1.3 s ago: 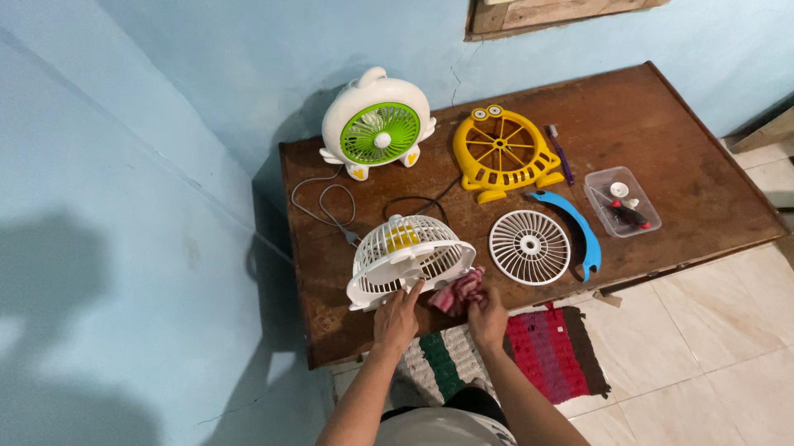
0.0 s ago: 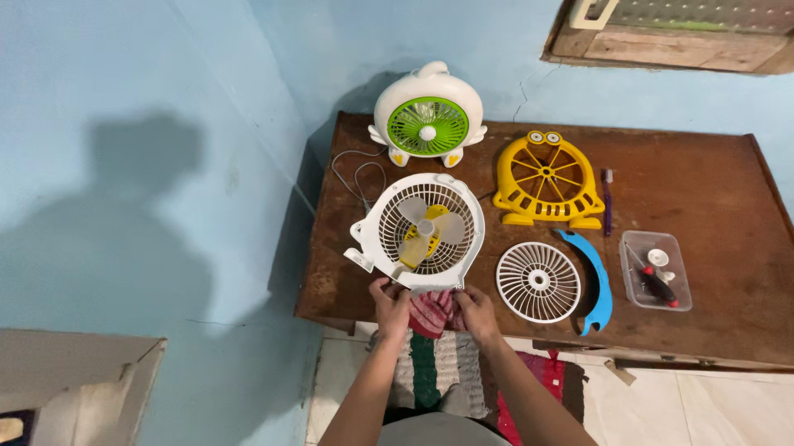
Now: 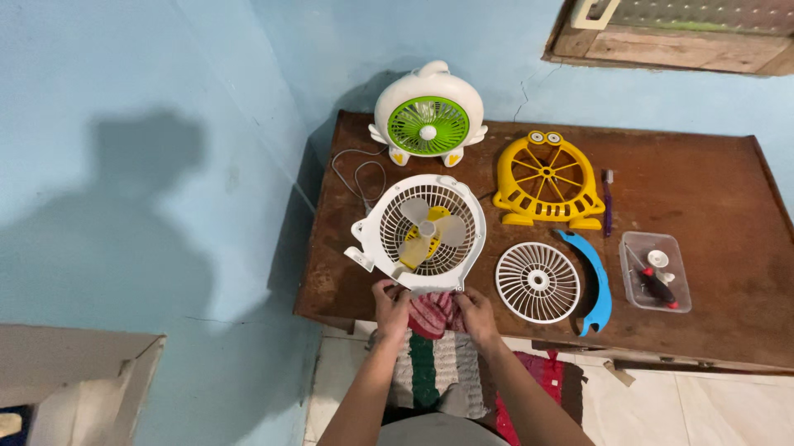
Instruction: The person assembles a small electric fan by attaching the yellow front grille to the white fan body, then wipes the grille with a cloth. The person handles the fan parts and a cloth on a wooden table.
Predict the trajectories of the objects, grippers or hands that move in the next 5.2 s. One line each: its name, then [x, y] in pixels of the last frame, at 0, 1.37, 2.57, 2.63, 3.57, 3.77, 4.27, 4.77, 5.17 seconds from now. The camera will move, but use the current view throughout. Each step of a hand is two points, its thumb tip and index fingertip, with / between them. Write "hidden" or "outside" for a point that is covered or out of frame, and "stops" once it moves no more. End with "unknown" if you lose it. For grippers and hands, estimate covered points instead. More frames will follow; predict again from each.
red and pink striped cloth: [433, 312] [445, 307] [457, 282] [451, 288] [426, 312] [475, 282] [434, 284] [435, 283] [457, 293]
left hand: [407, 289]/[394, 279] [401, 293]/[402, 284] [385, 282]/[390, 279] [390, 283]/[387, 275] [383, 279]/[374, 262] [379, 277]/[370, 265] [399, 294]/[402, 290] [400, 290]/[401, 282] [386, 284]/[387, 279]
right hand: [456, 293]/[449, 292] [441, 351]/[435, 336] [429, 296]/[430, 286] [414, 302]/[418, 288] [425, 311]/[426, 291] [470, 292]/[476, 274] [419, 295]/[418, 280] [412, 294]/[408, 284] [459, 287]/[460, 253]

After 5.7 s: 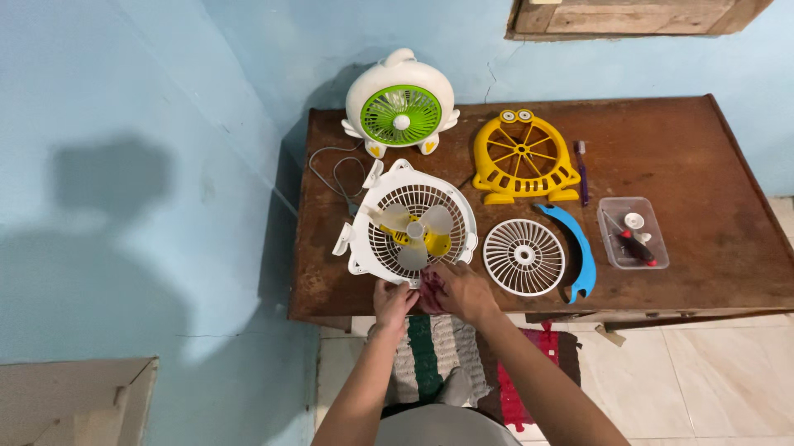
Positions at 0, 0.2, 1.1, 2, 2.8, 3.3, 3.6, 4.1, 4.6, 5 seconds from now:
white fan body with yellow motor: [412, 228] [417, 229] [423, 231] [424, 229] [419, 229] [422, 230] [429, 232] [440, 234] [437, 233] [426, 228]
red and pink striped cloth: [432, 289] [456, 286] [438, 293] [421, 295] [451, 282] [448, 287] [458, 288] [450, 297] [482, 290] [506, 291]
left hand: [407, 283]/[398, 275] [412, 286]/[399, 273] [411, 290]/[400, 277] [401, 282]/[394, 271] [381, 264]/[376, 255] [414, 281]/[397, 270] [412, 280]/[395, 267] [408, 274]/[394, 258] [410, 274]/[394, 259] [410, 276]/[392, 270]
right hand: [436, 290]/[435, 268] [464, 286]/[466, 269] [445, 299]/[447, 290] [425, 303]/[428, 290] [447, 293]/[453, 261] [454, 280]/[455, 263] [469, 274]/[465, 265] [450, 293]/[464, 280] [494, 284]/[496, 281] [515, 288]/[512, 277]

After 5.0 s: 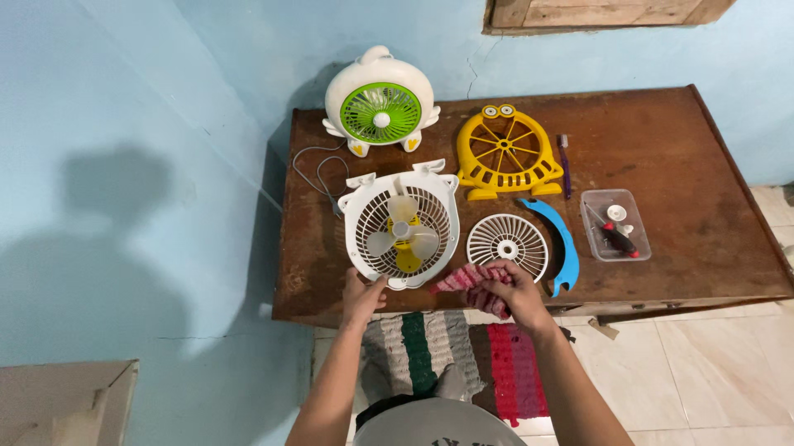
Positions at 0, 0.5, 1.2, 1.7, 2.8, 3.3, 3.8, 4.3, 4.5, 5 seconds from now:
red and pink striped cloth: [478, 285] [470, 277] [452, 261] [430, 285] [422, 279] [383, 284] [401, 287] [396, 277] [413, 274] [423, 286]
left hand: [386, 275]/[370, 270] [458, 290]/[450, 282] [378, 285]/[385, 289] [394, 284]/[390, 271] [400, 290]/[399, 276] [392, 285]/[392, 269] [396, 284]/[396, 270] [394, 277]/[395, 270] [391, 276]/[394, 267] [396, 277]/[399, 271]
right hand: [487, 282]/[484, 271] [471, 270]/[474, 257] [442, 267]/[448, 254] [436, 289]/[429, 281] [420, 277]/[421, 271] [384, 282]/[375, 272] [396, 297]/[404, 271] [401, 281]/[398, 269] [412, 286]/[405, 275] [430, 298]/[422, 286]

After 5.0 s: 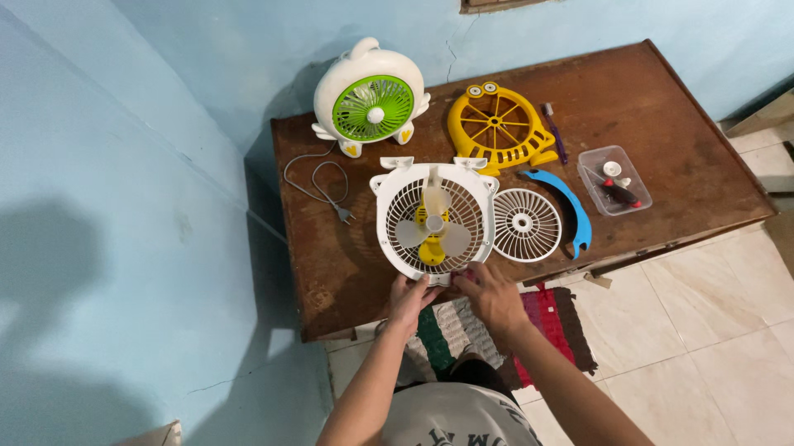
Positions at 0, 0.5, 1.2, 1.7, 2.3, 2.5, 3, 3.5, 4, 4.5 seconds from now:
white fan body with yellow motor: [434, 221] [446, 226] [414, 236] [406, 238] [408, 238] [408, 237] [409, 236] [399, 235] stops
red and pink striped cloth: [462, 279] [460, 277] [477, 252] [421, 285] hidden hidden hidden hidden hidden hidden
left hand: [425, 276]/[425, 269] [428, 277]/[424, 272] [367, 261]/[367, 261] [386, 287]/[377, 284] [385, 286]/[380, 282] [380, 282]/[375, 279] [375, 275]/[370, 272] [361, 270]/[359, 272] [390, 290]/[380, 277] [390, 276]/[378, 268]
right hand: [472, 289]/[460, 280] [466, 279]/[461, 274] [478, 262]/[472, 248] [424, 297]/[418, 291] [409, 300]/[402, 291] [443, 286]/[440, 282] [421, 299]/[424, 291] [428, 285]/[423, 278] [440, 274]/[437, 265] [436, 279]/[432, 276]

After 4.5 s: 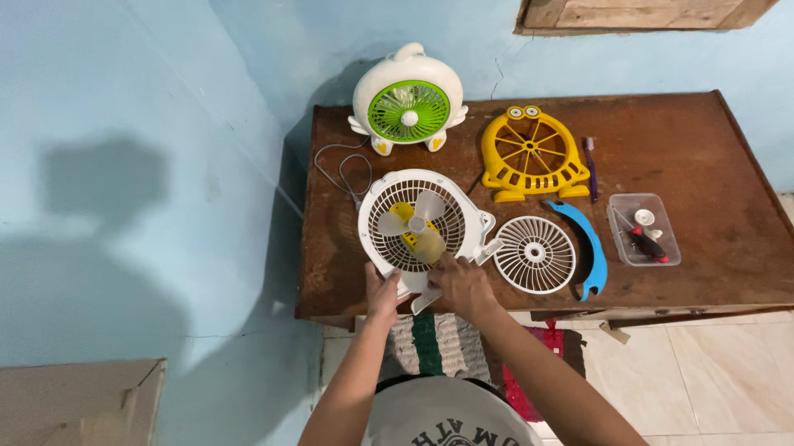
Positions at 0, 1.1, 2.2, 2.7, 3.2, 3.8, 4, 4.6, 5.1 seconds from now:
white fan body with yellow motor: [421, 234] [434, 220] [461, 225] [453, 232] [438, 229] [424, 232] stops
red and pink striped cloth: hidden [446, 277] [444, 264] [452, 269] [450, 250] [445, 255] [440, 250] [446, 245] [427, 267]
left hand: [398, 272]/[389, 262] [395, 252]/[386, 241] [412, 254]/[409, 242] [400, 256]/[396, 245] [386, 254]/[376, 256] [372, 258]/[367, 251] [374, 260]/[369, 255] [370, 263]/[362, 261] [367, 262]/[355, 265]
right hand: [440, 285]/[438, 281] [446, 277]/[443, 268] [445, 269]/[443, 259] [453, 274]/[453, 263] [451, 259]/[453, 242] [441, 258]/[446, 245] [440, 259]/[445, 241] [440, 258]/[456, 230] [425, 258]/[428, 252]

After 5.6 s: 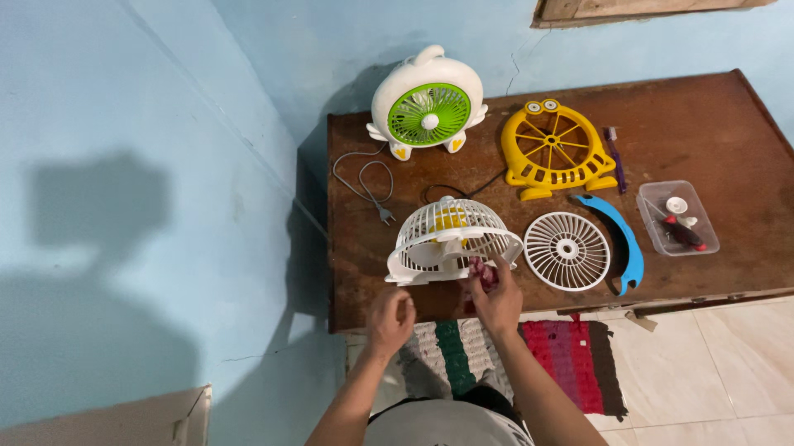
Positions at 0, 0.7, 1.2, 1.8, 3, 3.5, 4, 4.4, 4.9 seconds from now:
red and pink striped cloth: [479, 279] [469, 277] [437, 256] [470, 268] [437, 259] [441, 278] [466, 268] [504, 307] [555, 277]
left hand: [410, 298]/[405, 291] [429, 253]/[436, 254] [434, 258]/[435, 255] [432, 267]/[438, 267] [425, 259]/[428, 259] [427, 267]/[430, 265] [428, 270]/[433, 270] [453, 288]/[459, 287] [550, 275]/[546, 262]
right hand: [475, 276]/[492, 256] [462, 280]/[475, 265] [444, 261]/[441, 247] [469, 281]/[475, 258] [444, 271]/[436, 254] [451, 290]/[445, 274] [465, 283]/[465, 267] [510, 291]/[511, 288] [571, 294]/[574, 263]

